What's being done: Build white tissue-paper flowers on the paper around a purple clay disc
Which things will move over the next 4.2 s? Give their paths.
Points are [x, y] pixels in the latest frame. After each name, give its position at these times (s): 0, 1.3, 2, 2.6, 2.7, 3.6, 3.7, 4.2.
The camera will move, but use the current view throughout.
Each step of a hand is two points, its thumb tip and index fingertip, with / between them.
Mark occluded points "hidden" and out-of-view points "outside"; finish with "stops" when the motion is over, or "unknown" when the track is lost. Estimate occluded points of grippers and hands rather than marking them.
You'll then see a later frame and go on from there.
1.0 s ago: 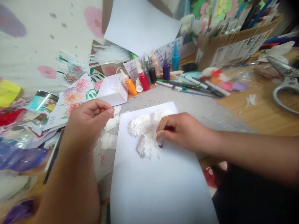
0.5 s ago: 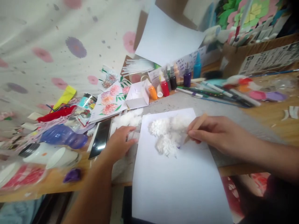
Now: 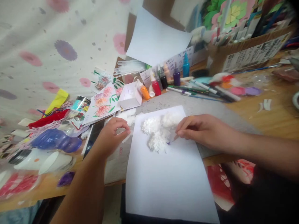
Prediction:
wooden stick with purple clay tip: [178, 134] [175, 128] [173, 133] [179, 126] [178, 129] [176, 130] [176, 130] [174, 129]
white tissue-paper square: [126, 137] [166, 144] [166, 145] [174, 141] [172, 143] hidden hidden hidden
white tissue-paper square: hidden hidden hidden [125, 134] [125, 134] [125, 134] [124, 135] [174, 147]
left hand: [130, 130]/[129, 132] [165, 137]/[164, 140] [162, 135]/[161, 140] [123, 140]/[121, 138] [120, 144]/[117, 140] [121, 140]/[121, 141] [121, 140]/[122, 140] [163, 142]/[165, 146]
right hand: [178, 133]/[180, 138] [175, 129]/[174, 133] [172, 136]/[171, 141] [174, 130]/[178, 136] [175, 133]/[180, 139] [174, 131]/[176, 137] [173, 133]/[175, 138] [172, 133]/[172, 136]

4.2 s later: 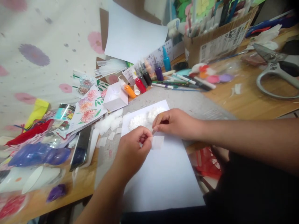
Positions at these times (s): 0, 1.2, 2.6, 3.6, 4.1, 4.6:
white tissue-paper square: [157, 142] [154, 137] hidden hidden hidden hidden
white tissue-paper square: hidden hidden [160, 152] [154, 141] stops
left hand: [147, 139]/[149, 142] [131, 141]/[133, 143] [153, 152]/[157, 157] [150, 136]/[150, 139] [149, 144]/[152, 141] [148, 146]/[154, 148]
right hand: [156, 129]/[155, 132] [156, 129]/[156, 134] [156, 128]/[156, 132] [156, 131]/[156, 135] [155, 127]/[156, 132] [158, 134]/[160, 138]

